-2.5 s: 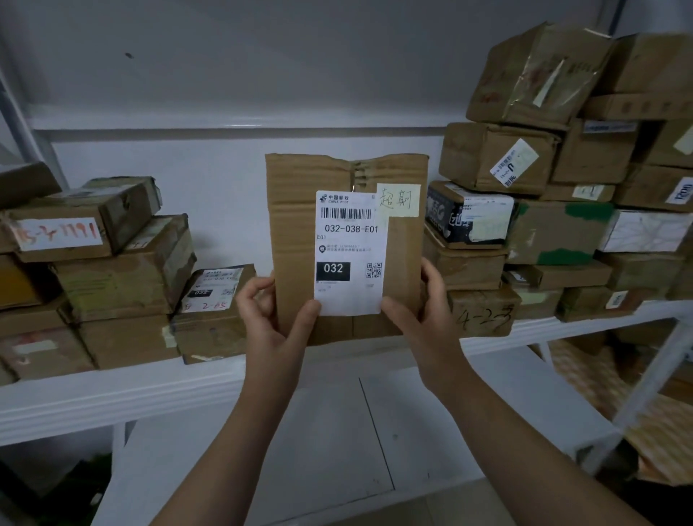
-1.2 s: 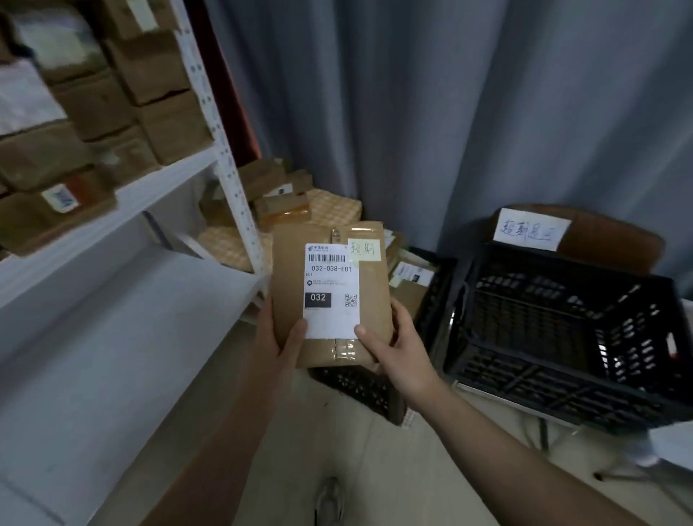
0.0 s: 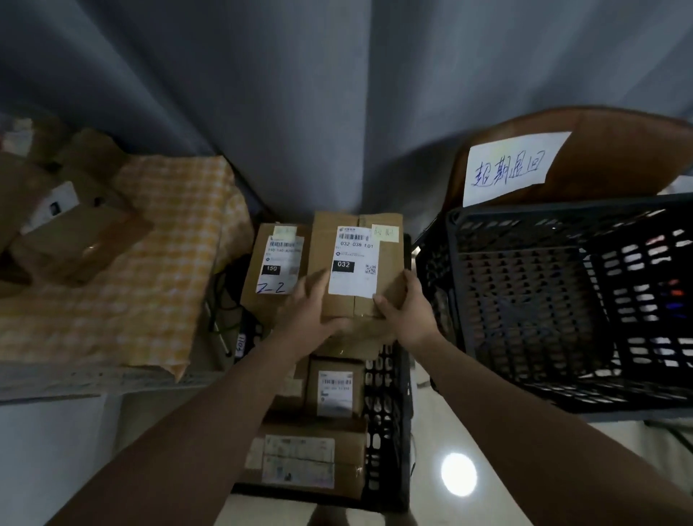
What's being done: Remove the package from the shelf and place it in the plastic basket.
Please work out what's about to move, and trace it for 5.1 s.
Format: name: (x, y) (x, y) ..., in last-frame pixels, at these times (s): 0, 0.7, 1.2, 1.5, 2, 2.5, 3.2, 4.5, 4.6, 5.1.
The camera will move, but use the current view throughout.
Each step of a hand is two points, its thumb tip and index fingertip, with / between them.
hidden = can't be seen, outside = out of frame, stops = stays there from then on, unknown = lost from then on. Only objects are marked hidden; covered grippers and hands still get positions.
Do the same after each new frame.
large cardboard box with 032 label: (355, 271) (347, 269) (353, 311) (353, 311) (353, 311) hidden hidden hidden hidden hidden
left hand: (350, 315)/(327, 265) (326, 305)/(320, 269) (272, 335)/(265, 296) outside/(179, 496) unknown
right hand: (378, 296)/(408, 266) (371, 298)/(386, 267) (348, 317)/(352, 268) (370, 479)/(356, 390) unknown

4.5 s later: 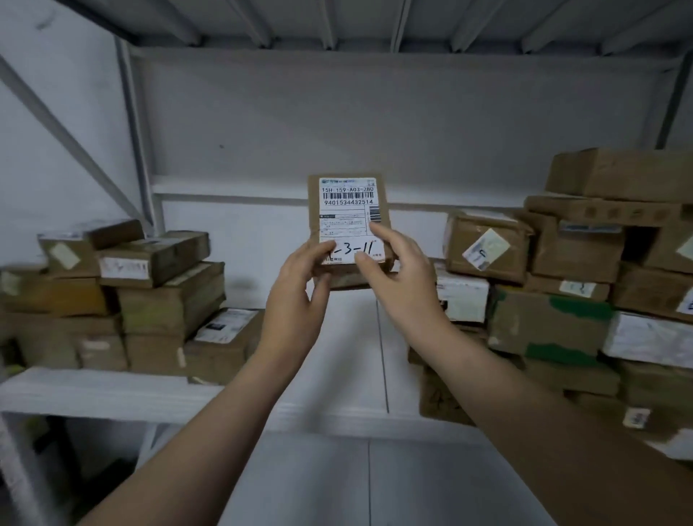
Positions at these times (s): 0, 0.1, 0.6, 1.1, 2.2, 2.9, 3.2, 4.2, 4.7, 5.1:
small cardboard box marked 3-11: (349, 229) (325, 245) (234, 292) (230, 306) stops
cardboard box with blue-white label and sticky note: (487, 246) (487, 246) (487, 246) (487, 246) (489, 247) (477, 200) (481, 197) (472, 219) (434, 337) outside
left hand: (325, 277)/(330, 240) (295, 286)/(304, 253) (201, 294)/(216, 275) (200, 308)/(206, 295) (462, 246)/(461, 199) (453, 238)/(443, 227) (447, 245)/(437, 204) (441, 236)/(420, 188) (368, 361)/(366, 301) outside/(469, 504)
right hand: (356, 252)/(366, 220) (328, 276)/(340, 239) (238, 301)/(245, 274) (223, 316)/(239, 288) (497, 259)/(511, 229) (505, 243)/(518, 235) (491, 247)/(520, 218) (483, 236)/(522, 191) (415, 377)/(472, 331) outside

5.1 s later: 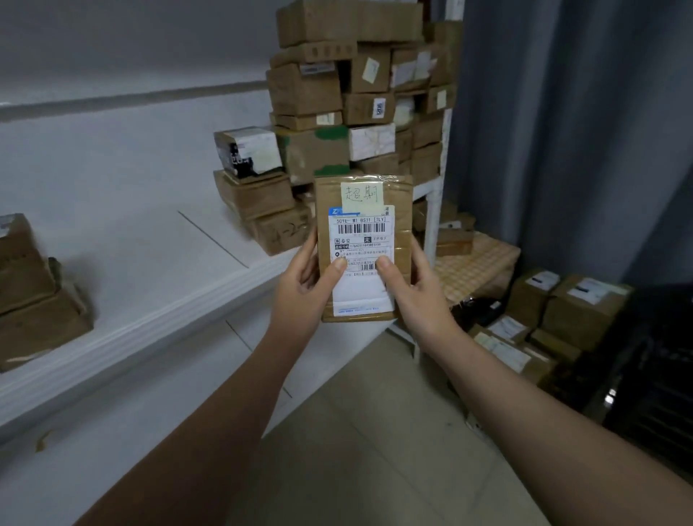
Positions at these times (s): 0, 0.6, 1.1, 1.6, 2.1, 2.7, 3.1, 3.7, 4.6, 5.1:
cardboard box with blue-white label and sticky note: (364, 248) (598, 311) (563, 328) (518, 304) (509, 322) (502, 326) (502, 326) (502, 326) hidden hidden
small box with black printed sides: (249, 153) (249, 153) (249, 153) (249, 153) (249, 153) (249, 153) (249, 153) (249, 153) (248, 146) (228, 119)
left hand: (342, 263)/(324, 229) (591, 310)/(576, 284) (553, 317)/(550, 312) (507, 291)/(509, 290) (496, 312)/(500, 305) (489, 290)/(488, 291) (499, 276)/(495, 271) (430, 206)/(422, 192) (252, 168)/(233, 135) (244, 161)/(224, 136)
right hand: (378, 259)/(387, 228) (622, 315)/(622, 296) (578, 318)/(588, 331) (525, 304)/(532, 307) (514, 325)/(525, 314) (531, 308)/(530, 297) (543, 275)/(539, 271) (463, 205)/(453, 197) (272, 149)/(270, 126) (260, 142)/(264, 129)

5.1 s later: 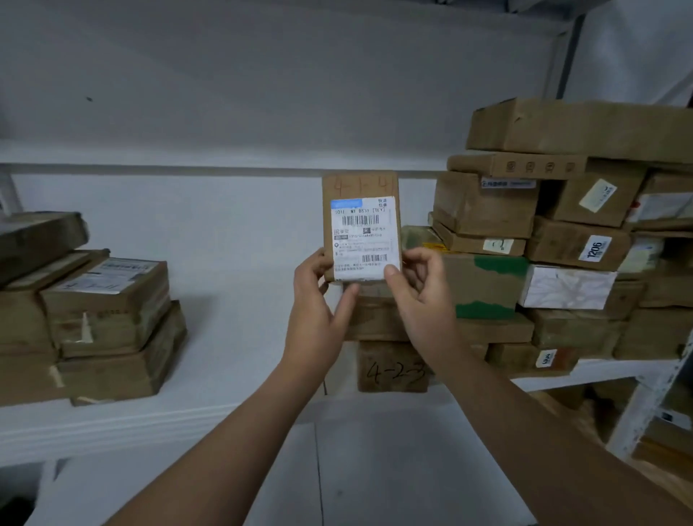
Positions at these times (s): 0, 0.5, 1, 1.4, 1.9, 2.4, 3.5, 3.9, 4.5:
small box with black printed sides: (362, 228) (220, 286) (119, 228) (89, 244) (110, 246) (91, 244) stops
taped cardboard box marked 4-1-6: (374, 320) (374, 320) (374, 320) (374, 320) (374, 320) (374, 320) (316, 274) (277, 285) (225, 342)
left hand: (356, 286)/(338, 256) (200, 337)/(183, 299) (78, 272)/(76, 227) (38, 247)/(48, 218) (69, 238)/(71, 213) (246, 279)/(249, 255) (282, 332)/(274, 295) (233, 349)/(221, 311) (198, 396)/(199, 361)
right hand: (385, 268)/(397, 255) (241, 310)/(254, 286) (131, 243)/(136, 216) (81, 250)/(108, 215) (120, 249)/(142, 218) (297, 286)/(299, 271) (349, 322)/(352, 285) (309, 341)/(311, 301) (247, 355)/(246, 339)

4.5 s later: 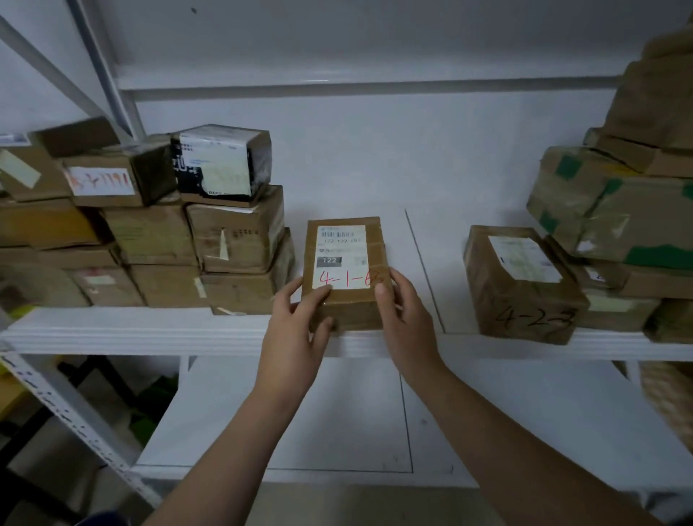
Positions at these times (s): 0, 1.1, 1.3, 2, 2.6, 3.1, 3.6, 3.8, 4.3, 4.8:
taped cardboard box marked 4-1-6: (345, 269) (315, 270) (323, 283) stops
taped cardboard box marked 4-2-3: (522, 282) (522, 282) (522, 282) (521, 289) (487, 300) (498, 293) (495, 294) (471, 289) (337, 216) (307, 237)
left hand: (328, 318)/(328, 284) (322, 313)/(320, 288) (390, 325)/(391, 288) (514, 302)/(498, 307) (487, 374)/(456, 320) (477, 334)/(451, 288) (458, 322)/(446, 288) (422, 308)/(416, 293) (311, 260)/(308, 214) (284, 257)/(291, 231)
right hand: (377, 283)/(375, 267) (376, 309)/(377, 287) (442, 322)/(445, 302) (558, 318)/(564, 330) (517, 347)/(523, 302) (553, 322)/(544, 293) (521, 346)/(526, 295) (489, 351)/(505, 289) (347, 264)/(366, 204) (334, 255)/(329, 228)

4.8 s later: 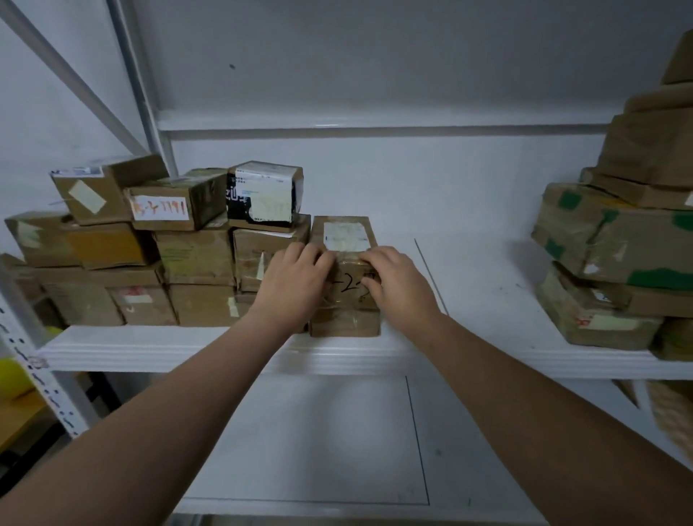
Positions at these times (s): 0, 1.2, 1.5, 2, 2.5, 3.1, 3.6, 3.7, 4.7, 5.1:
taped cardboard box marked 4-2-3: (344, 258) (360, 242) stops
left hand: (320, 277)/(325, 254) outside outside outside outside outside outside outside outside outside/(687, 131)
right hand: (364, 276)/(359, 252) outside outside outside outside unknown

